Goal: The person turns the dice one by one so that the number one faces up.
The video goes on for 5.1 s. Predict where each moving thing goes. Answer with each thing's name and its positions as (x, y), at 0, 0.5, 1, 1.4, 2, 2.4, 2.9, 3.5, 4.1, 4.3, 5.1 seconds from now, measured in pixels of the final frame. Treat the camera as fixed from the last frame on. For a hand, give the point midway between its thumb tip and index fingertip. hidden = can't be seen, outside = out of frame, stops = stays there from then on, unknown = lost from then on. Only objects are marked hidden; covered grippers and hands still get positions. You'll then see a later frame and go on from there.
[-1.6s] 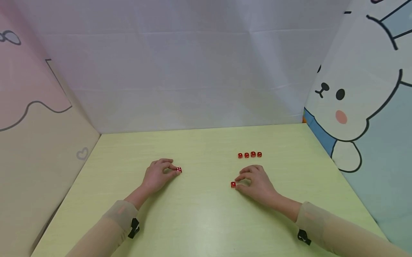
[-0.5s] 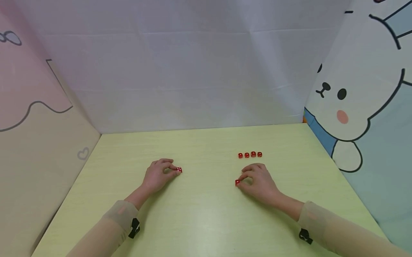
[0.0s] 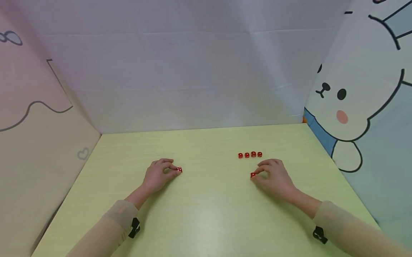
small red die: (253, 175) (270, 158) (269, 153) stops
small red die: (180, 170) (179, 169) (180, 169) (180, 169) (180, 169) (179, 170) (179, 170) (187, 171) (194, 175) stops
right hand: (253, 177) (271, 160) (269, 155) stops

